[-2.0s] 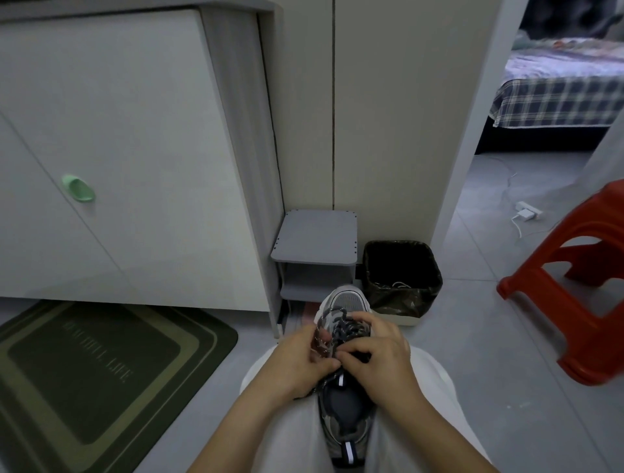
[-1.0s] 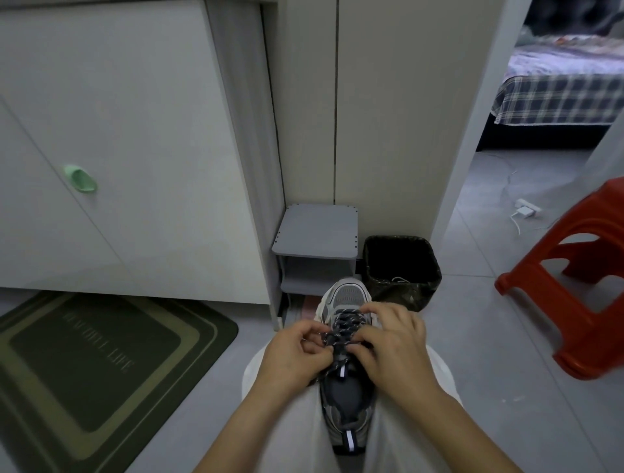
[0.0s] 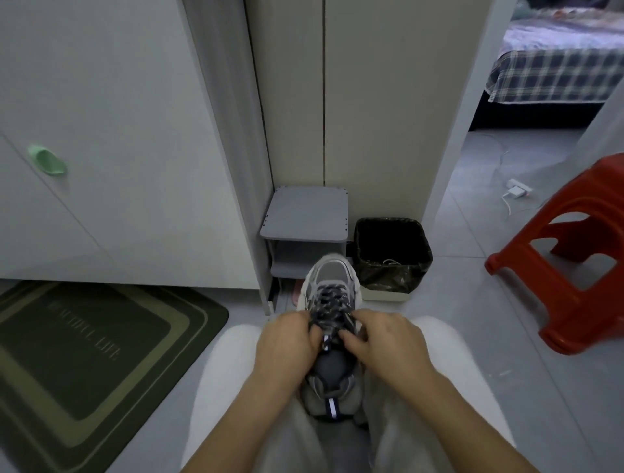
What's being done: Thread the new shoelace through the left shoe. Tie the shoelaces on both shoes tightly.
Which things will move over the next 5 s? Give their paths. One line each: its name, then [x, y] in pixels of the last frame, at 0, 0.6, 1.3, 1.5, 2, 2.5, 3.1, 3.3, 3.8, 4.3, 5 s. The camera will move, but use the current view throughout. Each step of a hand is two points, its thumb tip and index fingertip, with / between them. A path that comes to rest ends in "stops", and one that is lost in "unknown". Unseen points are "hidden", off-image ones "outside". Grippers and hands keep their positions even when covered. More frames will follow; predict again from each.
gray sneaker with black laces: [331, 334] [314, 370] [319, 365] [318, 359] [316, 355] [317, 356] [318, 357] [318, 359] [318, 357] [319, 360] [319, 363]
left hand: [315, 318]/[307, 325] [300, 363]/[295, 373] [315, 378]/[305, 382] [317, 380]/[309, 375] [314, 375]/[307, 370] [307, 364]/[308, 365] [312, 363]/[311, 362] [311, 359]/[313, 360] [314, 357]/[311, 359] [313, 358]/[312, 357] [319, 366]/[309, 359]
right hand: [337, 324]/[345, 316] [371, 374]/[387, 383] [343, 367]/[345, 370] [331, 363]/[332, 364] [327, 364]/[332, 364] [330, 355]/[334, 362] [327, 363]/[332, 359] [332, 355]/[330, 361] [327, 357]/[330, 358] [329, 358]/[331, 355] [319, 362]/[330, 358]

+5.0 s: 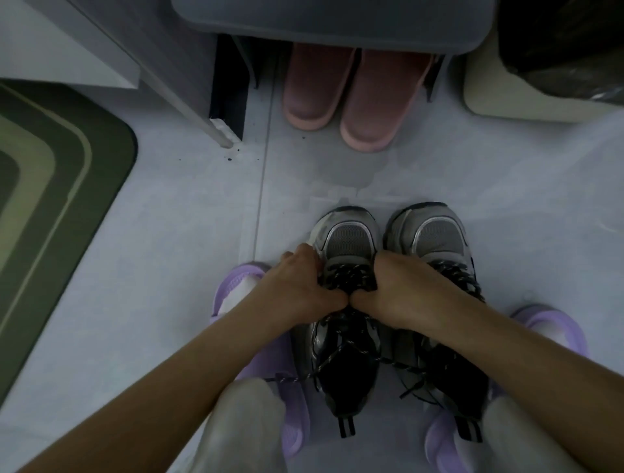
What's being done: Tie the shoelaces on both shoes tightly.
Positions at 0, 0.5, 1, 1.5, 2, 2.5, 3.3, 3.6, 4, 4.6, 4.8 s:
gray sneaker with black laces: [347, 310] [347, 309] [347, 309] [350, 315] [349, 289] [400, 244] stops
gray sneaker with black laces: [444, 283] [444, 283] [444, 283] [444, 283] [447, 300] [451, 274] [443, 269] [452, 270] [447, 267] [442, 268] [450, 268]
left hand: [344, 292]/[321, 264] [330, 290]/[318, 284] [342, 294]/[326, 297] [354, 340]/[327, 322] [311, 297]/[300, 302] [448, 265]/[435, 248] [429, 255]/[427, 251] [443, 247]/[429, 251] [433, 302]/[435, 266] [433, 290]/[415, 269] [444, 275]/[426, 263]
right hand: [345, 290]/[374, 287] [361, 287]/[374, 294] [356, 302]/[379, 306] [481, 259]/[466, 244] [470, 312]/[468, 261] [490, 274]/[481, 284] [458, 263]/[464, 263] [478, 249]/[480, 258] [450, 300]/[457, 289] [449, 312]/[453, 317] [479, 264]/[484, 272]

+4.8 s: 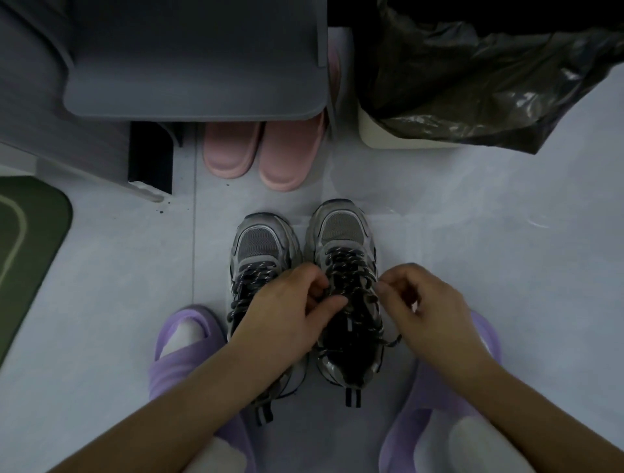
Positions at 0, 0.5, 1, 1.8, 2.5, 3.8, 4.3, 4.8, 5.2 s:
gray sneaker with black laces: [253, 291] [253, 291] [253, 291] [253, 291] [253, 291] [253, 291] [238, 316] [213, 324] [221, 319]
gray sneaker with black laces: [346, 291] [347, 291] [346, 291] [345, 292] [345, 292] [341, 292] [343, 295] [331, 298] [331, 296]
left hand: [345, 297]/[330, 288] [336, 273]/[327, 282] [328, 260]/[320, 269] [328, 267]/[327, 256] [333, 253]/[324, 258] [345, 338]/[343, 336] [278, 356]/[272, 370] [247, 363]/[239, 371] [260, 357]/[256, 360]
right hand: [371, 283]/[376, 290] [360, 280]/[369, 289] [368, 264]/[372, 277] [358, 268]/[364, 263] [351, 258]/[364, 267] [353, 353]/[361, 359] [351, 345]/[354, 344] [349, 333]/[380, 323] [351, 337]/[388, 335]

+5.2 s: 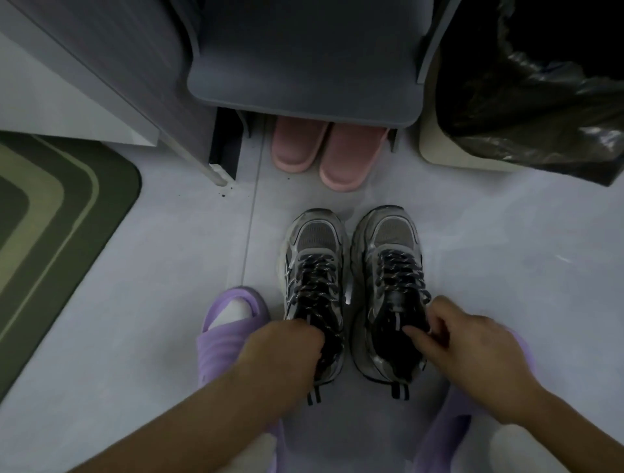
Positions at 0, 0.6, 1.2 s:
gray sneaker with black laces: [316, 295] [319, 323] hidden
gray sneaker with black laces: [392, 293] [422, 311] hidden
left hand: [314, 341]/[307, 343] [285, 334]/[270, 339] unknown
right hand: [405, 333]/[445, 335] [459, 337]/[440, 290] unknown

